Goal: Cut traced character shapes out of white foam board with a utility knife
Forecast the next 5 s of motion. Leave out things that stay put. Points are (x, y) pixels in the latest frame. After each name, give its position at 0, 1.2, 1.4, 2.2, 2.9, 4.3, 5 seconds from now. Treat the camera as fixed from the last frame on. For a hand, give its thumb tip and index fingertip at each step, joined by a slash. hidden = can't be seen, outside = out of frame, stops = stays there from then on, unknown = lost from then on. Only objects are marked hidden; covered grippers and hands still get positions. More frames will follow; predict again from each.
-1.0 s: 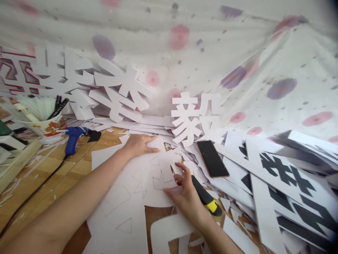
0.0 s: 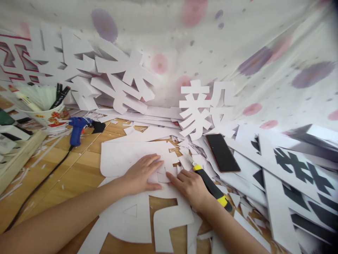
white foam board with traced character: (144, 183) (145, 183) (144, 182) (139, 190) (146, 188) (150, 194) (145, 185)
left hand: (163, 189)/(163, 163) (161, 187)/(164, 160) (160, 170)/(159, 149) (157, 139)/(146, 138) (158, 131)/(146, 132) (162, 133)/(149, 134) (155, 125)/(144, 127)
right hand: (173, 183)/(167, 173) (173, 173)/(179, 172) (172, 178)/(177, 176) (173, 172)/(175, 169) (176, 175)/(176, 168) (189, 183)/(179, 172) (198, 164)/(183, 161)

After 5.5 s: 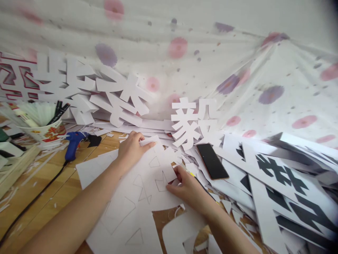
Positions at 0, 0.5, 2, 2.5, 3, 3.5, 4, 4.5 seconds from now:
white foam board with traced character: (145, 198) (144, 198) (143, 195) (138, 194) (138, 195) (138, 196) stops
yellow and black utility knife: (198, 181) (198, 181) (195, 175) (159, 184) (155, 181) (154, 183) stops
left hand: (154, 142)/(143, 143) (154, 143)/(143, 143) (151, 148)/(138, 146) (145, 148)/(132, 146) (145, 148)/(132, 146) (146, 148)/(133, 145) stops
right hand: (170, 185)/(169, 178) (169, 185)/(171, 179) (196, 179)/(193, 171) (166, 191)/(160, 176) (170, 192)/(157, 175) (174, 193)/(155, 179) (180, 194)/(156, 180) (171, 201)/(156, 181)

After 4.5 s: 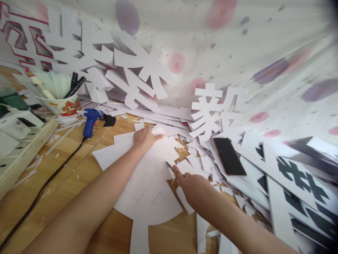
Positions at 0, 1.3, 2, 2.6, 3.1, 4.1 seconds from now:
white foam board with traced character: (152, 181) (147, 186) (148, 185) (148, 186) (149, 178) (152, 177)
yellow and black utility knife: (174, 171) (182, 183) (179, 183) (181, 184) (211, 189) hidden
left hand: (164, 136)/(150, 131) (173, 152)/(163, 143) (174, 152)/(163, 142) (174, 150)/(163, 141) (170, 131)/(157, 125) (173, 133)/(158, 126)
right hand: (188, 189)/(173, 168) (187, 187)/(177, 173) (201, 200)/(172, 176) (205, 197)/(179, 177) (208, 183)/(203, 175) (178, 170)/(179, 160)

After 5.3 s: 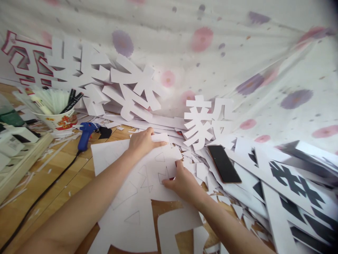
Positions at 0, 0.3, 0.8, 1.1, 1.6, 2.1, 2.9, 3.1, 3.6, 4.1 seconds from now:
white foam board with traced character: (147, 188) (147, 189) (148, 188) (148, 188) (148, 187) (148, 188) (150, 189) (152, 191) (152, 194) (147, 190)
small jagged foam cutout: (164, 176) (165, 177) (164, 176) (164, 176) (164, 175) (165, 176) (168, 176) (170, 178) (174, 183) hidden
left hand: (166, 143)/(153, 136) (167, 143)/(153, 136) (167, 144)/(153, 136) (167, 144)/(153, 137) (166, 143)/(153, 137) (166, 146)/(153, 139) (167, 144)/(154, 139) (168, 142)/(154, 139) (168, 135)/(155, 138) (163, 133)/(151, 135)
right hand: (166, 181)/(172, 170) (165, 181)/(173, 170) (164, 180)/(173, 170) (165, 180)/(172, 171) (165, 180)/(172, 170) (164, 182)/(172, 171) (168, 178)/(173, 170) (180, 170)/(175, 170) (179, 179)/(170, 185) (181, 185)/(178, 193)

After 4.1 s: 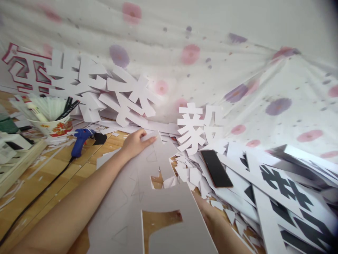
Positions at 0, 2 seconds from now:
white foam board with traced character: (139, 196) (155, 190)
left hand: (156, 138)/(145, 140) (177, 129)/(166, 137)
right hand: (172, 189)/(170, 198) (191, 186)/(176, 168)

